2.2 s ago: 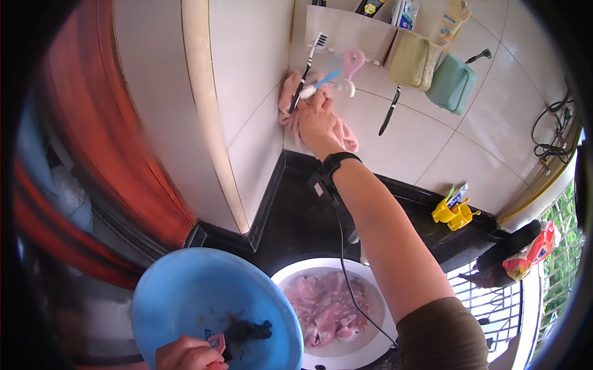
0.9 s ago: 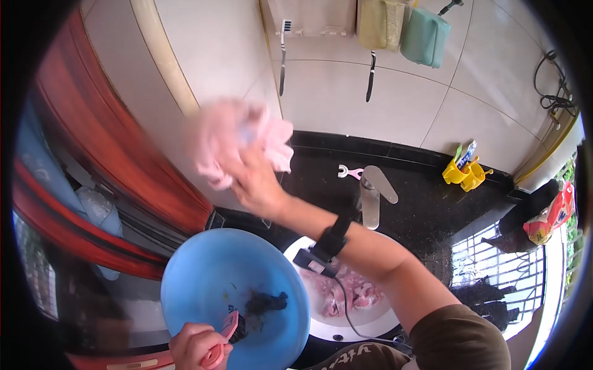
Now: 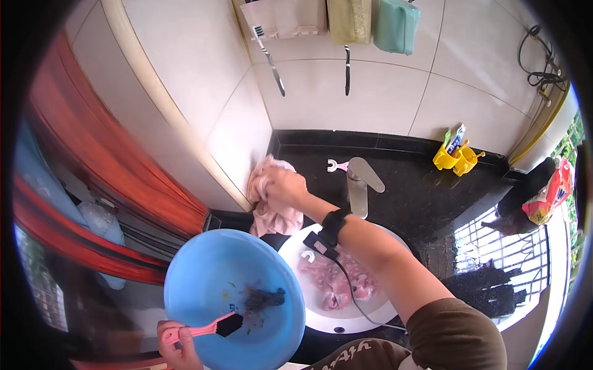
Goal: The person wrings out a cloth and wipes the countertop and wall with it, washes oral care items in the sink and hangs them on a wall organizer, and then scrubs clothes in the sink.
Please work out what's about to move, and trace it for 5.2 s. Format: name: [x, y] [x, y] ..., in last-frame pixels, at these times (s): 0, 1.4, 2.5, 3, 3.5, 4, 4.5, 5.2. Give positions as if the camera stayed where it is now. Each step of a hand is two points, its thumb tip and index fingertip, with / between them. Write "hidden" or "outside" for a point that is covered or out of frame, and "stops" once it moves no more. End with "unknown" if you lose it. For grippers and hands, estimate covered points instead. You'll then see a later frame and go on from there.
light pink cloth: [273, 197] [304, 115] [290, 176] stops
pink scrub brush with black bristles: [206, 329] [217, 345] hidden hidden [451, 264] [509, 257] [443, 356] outside
left hand: [183, 331]/[184, 333] [193, 346]/[188, 350] unknown
right hand: [270, 183]/[267, 169] [303, 117]/[321, 99] unknown

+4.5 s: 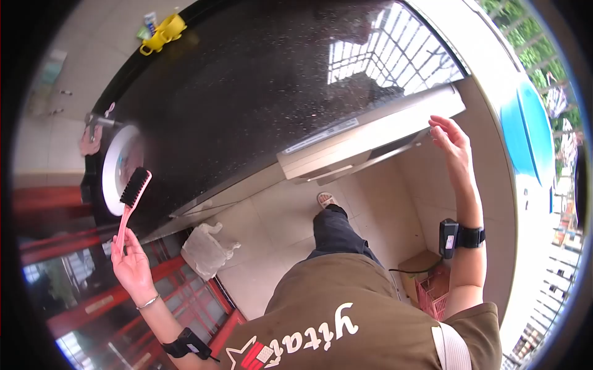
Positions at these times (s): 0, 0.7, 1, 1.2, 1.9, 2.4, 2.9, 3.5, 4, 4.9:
light pink cloth: [90, 140] [90, 140] [90, 140] [90, 140] [84, 142] [91, 124] [92, 114] [87, 166] [74, 115] [92, 93]
pink scrub brush with black bristles: [129, 207] [122, 236] [130, 206] [148, 182] [171, 124] stops
left hand: [112, 243]/[117, 237] [114, 265]/[115, 260] [111, 230]/[113, 225] [119, 211]/[122, 199] [68, 168]/[68, 158] [82, 129]/[79, 123] [88, 118]/[85, 112] [90, 174]/[91, 170] [73, 110]/[73, 110] [112, 82]/[114, 75]
right hand: [434, 129]/[430, 122] [162, 135]/[165, 151] [125, 226]/[135, 219] [131, 189]/[131, 193] [145, 130]/[159, 116] [122, 186]/[128, 176] [142, 204]/[149, 195] [141, 196]/[143, 180] [149, 203]/[155, 190] [133, 191]/[135, 175]

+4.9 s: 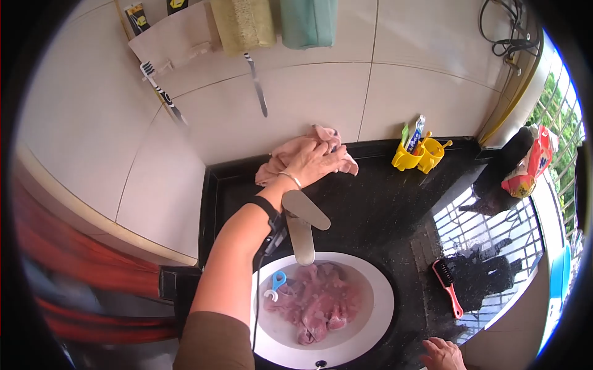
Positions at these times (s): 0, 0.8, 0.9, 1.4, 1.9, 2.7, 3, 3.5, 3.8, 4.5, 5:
light pink cloth: [306, 155] [229, 209] [229, 243] [234, 321] stops
pink U-shaped toothbrush: [278, 191] [278, 191] [278, 191] [279, 203] [242, 245] [275, 273] [255, 276] [256, 280] [303, 260] [290, 271] [301, 277]
blue U-shaped toothbrush: [276, 285] [276, 285] [276, 285] [276, 285] [276, 285] [275, 294] [275, 298] [279, 288] [322, 267] [305, 276] [312, 269]
left hand: [329, 161]/[339, 153] [225, 212]/[220, 209] [223, 243]/[221, 230] [268, 206]/[275, 200] [242, 243]/[241, 236] [272, 266]/[277, 267] [253, 266]/[257, 269] [258, 282]/[256, 281] [303, 258]/[305, 261] [290, 280]/[292, 270] [302, 277]/[311, 277]
right hand: [428, 357]/[428, 341] [429, 350]/[431, 333] [428, 351]/[430, 334] [428, 351]/[427, 335] [366, 242]/[354, 238] [287, 273]/[287, 276] [282, 305]/[278, 305] [272, 298]/[272, 284] [315, 273]/[317, 266] [306, 261]/[298, 268] [306, 274]/[309, 259]

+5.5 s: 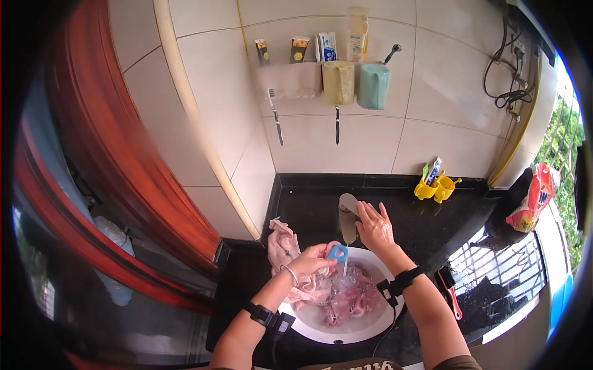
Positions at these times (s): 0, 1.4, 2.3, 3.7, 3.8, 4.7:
pink U-shaped toothbrush: [332, 248] [306, 233] [311, 148] [266, 96] [272, 101] [279, 103]
blue U-shaped toothbrush: [337, 254] [323, 238] [319, 125] [271, 94] [274, 100] [280, 100]
black and white toothbrush: [276, 117] [276, 117] [276, 117] [252, 123] [255, 114] [272, 103]
left hand: [336, 261]/[337, 255] [314, 240]/[310, 230] [305, 137]/[304, 136] [261, 127]/[266, 131] [262, 117]/[267, 122] [279, 110]/[281, 110]
right hand: [359, 224]/[361, 203] [376, 253]/[364, 255] [319, 127]/[322, 129] [267, 96]/[275, 89] [273, 102]/[283, 90] [279, 104]/[289, 95]

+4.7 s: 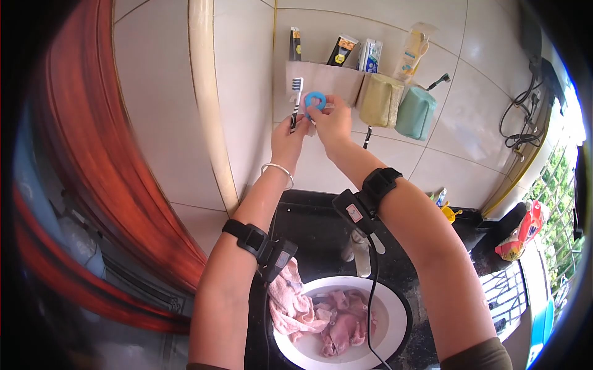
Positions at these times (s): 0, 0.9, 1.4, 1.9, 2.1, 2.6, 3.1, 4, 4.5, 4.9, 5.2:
pink U-shaped toothbrush: [307, 109] [305, 106] [300, 112] [298, 111] [297, 109] [292, 105] [286, 106] [288, 104] [290, 104] stops
blue U-shaped toothbrush: [314, 106] [318, 111] [322, 123] [325, 133] [328, 133] [332, 142] [336, 148] [332, 146] [312, 103] [305, 106] [310, 108]
black and white toothbrush: [296, 107] [279, 107] [282, 101] [286, 101] [294, 103] [273, 97] [272, 99] [274, 94] [283, 96] stops
left hand: [306, 118]/[306, 118] [302, 112]/[301, 115] [297, 114]/[298, 116] [291, 113]/[289, 116] [292, 114]/[288, 117] [291, 106]/[291, 108] [284, 103]/[283, 106] [284, 105]/[286, 107] [292, 113]/[285, 100] [297, 111]/[291, 103] [299, 109]/[288, 101]
right hand: [308, 111]/[319, 102] [311, 115]/[318, 105] [318, 124]/[323, 122] [324, 133]/[329, 131] [325, 135]/[330, 134] [332, 143]/[337, 142] [337, 150]/[342, 149] [333, 148]/[337, 146] [317, 106]/[316, 89] [302, 114]/[313, 95] [314, 107]/[322, 103]

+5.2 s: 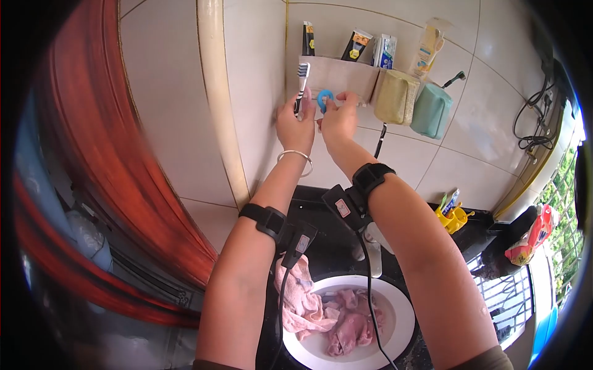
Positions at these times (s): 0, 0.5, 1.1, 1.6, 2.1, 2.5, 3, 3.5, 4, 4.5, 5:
light pink cloth: [302, 302] [302, 302] [302, 302] [302, 302] [302, 302] [302, 302] [299, 286] [258, 166] [276, 246] [286, 214] [296, 219]
black and white toothbrush: [300, 92] [307, 77] [332, 206] [361, 197] [346, 115] [344, 127] stops
left hand: [312, 105]/[301, 96] [322, 98]/[304, 88] [334, 199]/[340, 203] [363, 210]/[359, 191] [334, 258]/[330, 238] [330, 276]/[328, 252] [308, 293]/[310, 289] [254, 321]/[246, 300] [260, 339]/[255, 322] [257, 349]/[251, 332] [264, 341]/[260, 327]
right hand: [328, 103]/[336, 99] [329, 105]/[336, 99] [363, 249]/[360, 240] [356, 216]/[357, 212] [340, 128]/[342, 128] [343, 149]/[348, 146] [318, 308]/[324, 269] [280, 142]/[291, 85] [283, 236]/[284, 225] [293, 185]/[296, 177] [291, 196]/[291, 182]

